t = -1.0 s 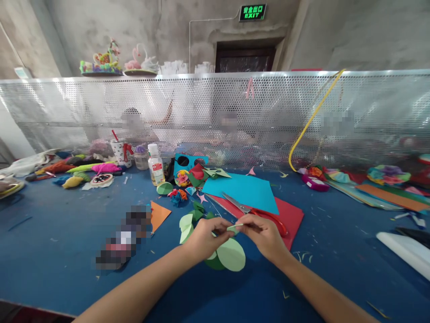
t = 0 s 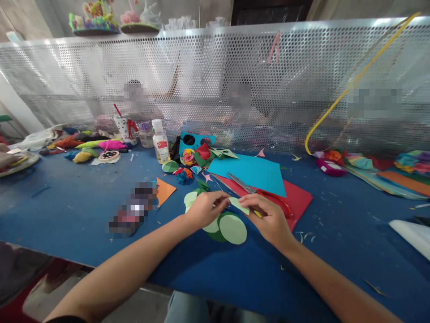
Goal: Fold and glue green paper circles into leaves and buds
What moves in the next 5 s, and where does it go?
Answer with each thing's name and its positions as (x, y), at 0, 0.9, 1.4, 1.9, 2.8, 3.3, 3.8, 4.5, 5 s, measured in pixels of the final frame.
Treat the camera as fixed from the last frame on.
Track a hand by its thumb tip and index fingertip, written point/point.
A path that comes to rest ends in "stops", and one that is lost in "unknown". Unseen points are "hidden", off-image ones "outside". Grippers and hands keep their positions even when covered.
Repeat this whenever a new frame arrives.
folded light green paper leaf: (239, 205) (213, 182) (233, 196) (218, 182) hidden hidden (188, 193) stops
light green paper circle: (233, 229) (233, 229) (233, 229) (233, 229) (233, 224) (236, 216) (241, 200) stops
left hand: (229, 199)/(232, 202) (211, 178)/(212, 178) (236, 202)/(233, 195) (224, 186)/(218, 181) (204, 179)/(205, 185) (217, 188)/(219, 191) (242, 211)/(237, 205) (239, 207)/(236, 214) (240, 206)/(236, 211)
right hand: (244, 208)/(241, 207) (234, 214)/(231, 205) (244, 202)/(242, 207) (239, 213)/(236, 202) (240, 245)/(227, 209) (237, 225)/(228, 207) (240, 207)/(237, 201) (241, 204)/(237, 201) (242, 201)/(237, 203)

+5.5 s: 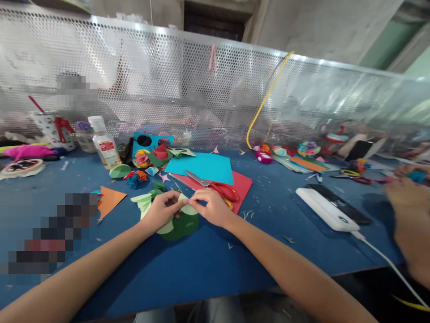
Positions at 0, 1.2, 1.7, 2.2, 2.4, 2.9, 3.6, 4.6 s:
light green paper circle: (187, 205) (182, 196) (176, 191) (183, 198) (182, 203) (185, 196) (181, 199) (186, 198)
left hand: (188, 201)/(184, 206) (175, 193)/(178, 197) (174, 192)/(176, 187) (177, 193)/(184, 196) (184, 206)/(186, 192) (184, 202)/(186, 194) (185, 203)/(183, 199) (181, 196)/(185, 198)
right hand: (190, 201)/(188, 208) (195, 190)/(189, 189) (194, 194)/(187, 193) (191, 191)/(190, 184) (190, 192)/(191, 190) (187, 198)/(188, 186) (189, 197)/(187, 186) (191, 193)/(191, 191)

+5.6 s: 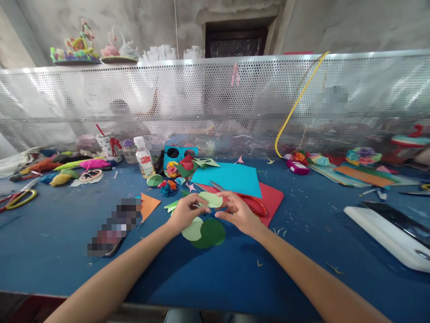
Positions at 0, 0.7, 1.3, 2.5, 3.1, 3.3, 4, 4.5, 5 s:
light green paper circle: (211, 200) (218, 203) (216, 205) (215, 208) (213, 211) (213, 209) (212, 205) (210, 216) (212, 208)
left hand: (210, 209)/(207, 207) (213, 210)/(204, 199) (214, 208)/(210, 203) (215, 212)/(211, 206) (215, 217)/(215, 209) (215, 213)/(214, 203) (211, 207)/(209, 210) (214, 210)/(213, 207) (213, 210)/(214, 206)
right hand: (217, 212)/(218, 195) (217, 208)/(219, 201) (218, 207)/(218, 202) (217, 211)/(217, 207) (215, 215)/(213, 206) (218, 211)/(213, 199) (221, 211)/(217, 203) (221, 219)/(218, 223) (219, 213)/(219, 213)

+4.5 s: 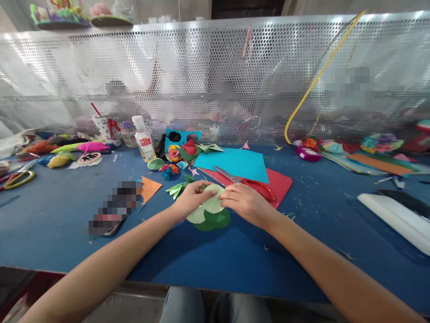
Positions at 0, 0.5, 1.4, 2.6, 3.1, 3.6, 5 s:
light green paper circle: (214, 198) (216, 190) (215, 196) (217, 198) (214, 201) (216, 197) (222, 186)
left hand: (219, 192)/(217, 189) (217, 192)/(218, 188) (221, 198)/(220, 196) (221, 198)/(221, 201) (218, 208)/(219, 212) (217, 203)/(216, 208) (215, 185)/(216, 190)
right hand: (226, 201)/(222, 206) (224, 195)/(223, 195) (223, 193)/(223, 192) (223, 193)/(221, 195) (219, 198)/(218, 201) (219, 200)/(216, 200) (229, 182)/(223, 182)

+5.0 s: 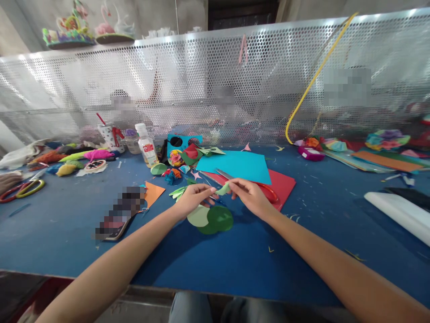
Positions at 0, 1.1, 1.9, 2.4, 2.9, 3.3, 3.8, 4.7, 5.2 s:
light green paper circle: (224, 188) (221, 195) (223, 193) (221, 192) (218, 191) (217, 191) (217, 193) (217, 196) (217, 196)
left hand: (216, 188)/(218, 193) (214, 186)/(212, 195) (217, 193)/(210, 192) (218, 198)/(221, 192) stops
right hand: (231, 184)/(225, 185) (228, 188)/(225, 188) (229, 189)/(241, 199) (228, 190)/(241, 198) (225, 195)/(231, 199) (226, 195)/(231, 200) (225, 196)/(231, 201) (224, 200)/(233, 206) (224, 200)/(232, 206)

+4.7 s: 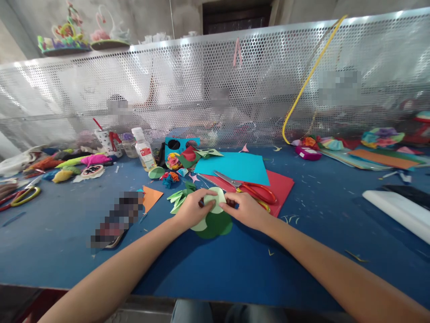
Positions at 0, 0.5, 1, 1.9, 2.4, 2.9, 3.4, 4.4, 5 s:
light green paper circle: (215, 199) (215, 200) (216, 201) (215, 199) (215, 197) (215, 197) (216, 205) (218, 207) (217, 214)
left hand: (213, 202)/(217, 195) (213, 202)/(218, 196) (214, 203)/(219, 197) (215, 202)/(215, 195) (214, 200)/(214, 191) (215, 202)/(216, 193) (221, 209)/(220, 200) (218, 203)/(219, 208) (219, 211)/(213, 220)
right hand: (222, 203)/(231, 209) (222, 204)/(231, 210) (221, 204)/(228, 210) (222, 201)/(230, 207) (223, 196)/(230, 205) (223, 199)/(222, 203) (221, 204)/(221, 204) (218, 205)/(218, 203) (217, 207)/(220, 211)

